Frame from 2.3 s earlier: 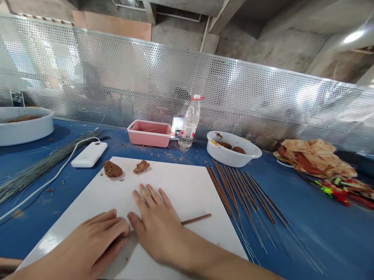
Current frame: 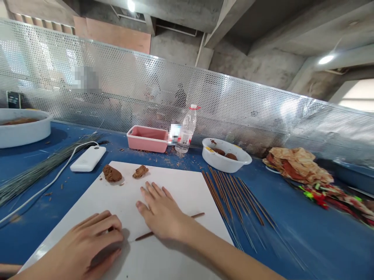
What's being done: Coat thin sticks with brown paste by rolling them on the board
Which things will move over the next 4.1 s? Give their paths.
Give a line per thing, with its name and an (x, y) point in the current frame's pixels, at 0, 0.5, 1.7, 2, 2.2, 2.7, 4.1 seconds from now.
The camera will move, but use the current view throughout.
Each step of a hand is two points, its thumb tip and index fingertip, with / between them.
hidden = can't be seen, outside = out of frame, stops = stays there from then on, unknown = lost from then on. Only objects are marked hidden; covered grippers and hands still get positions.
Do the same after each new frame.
thin stick coated with brown paste: (164, 229) (165, 221) (167, 226) (167, 230) (166, 221) (165, 220) (166, 236)
left hand: (119, 244)/(124, 246) (120, 227)/(126, 232) (117, 229)/(126, 231) (111, 238)/(128, 236) (119, 220)/(127, 222) (120, 226)/(125, 231) (117, 243)/(120, 247)
right hand: (137, 202)/(141, 188) (144, 196)/(147, 183) (149, 205)/(151, 187) (146, 214)/(147, 194) (146, 190)/(147, 180) (144, 195)/(146, 182) (142, 225)/(145, 201)

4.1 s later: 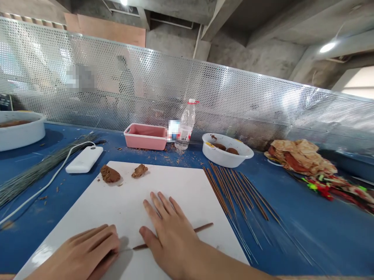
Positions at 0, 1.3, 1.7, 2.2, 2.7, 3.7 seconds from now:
thin stick coated with brown paste: (167, 238) (167, 239) (168, 236) (169, 228) (165, 220) (170, 235)
left hand: (115, 248)/(118, 252) (117, 250)/(124, 251) (121, 249)/(127, 252) (127, 240)/(129, 235) (128, 222)/(125, 227) (120, 244)/(123, 252)
right hand: (141, 228)/(144, 201) (149, 220)/(150, 197) (141, 226)/(144, 200) (144, 208)/(147, 188) (148, 188)/(147, 179) (150, 220)/(150, 196)

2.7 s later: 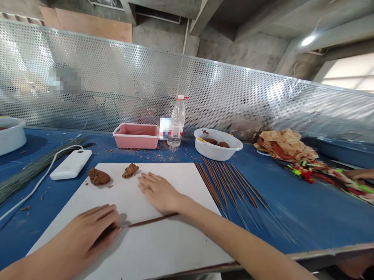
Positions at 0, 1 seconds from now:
thin stick coated with brown paste: (157, 219) (161, 234)
left hand: (118, 225)/(115, 231) (109, 249)/(113, 257)
right hand: (137, 188)/(137, 179) (139, 222)/(141, 197)

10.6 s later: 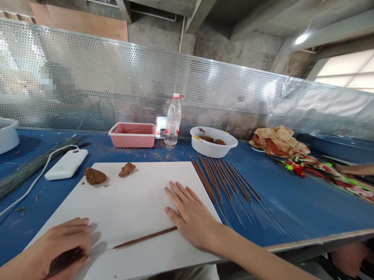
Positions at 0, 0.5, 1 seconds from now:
thin stick coated with brown paste: (149, 236) (151, 223) (156, 220)
right hand: (167, 207)/(165, 188) (186, 199)/(181, 187) (194, 216)/(190, 218)

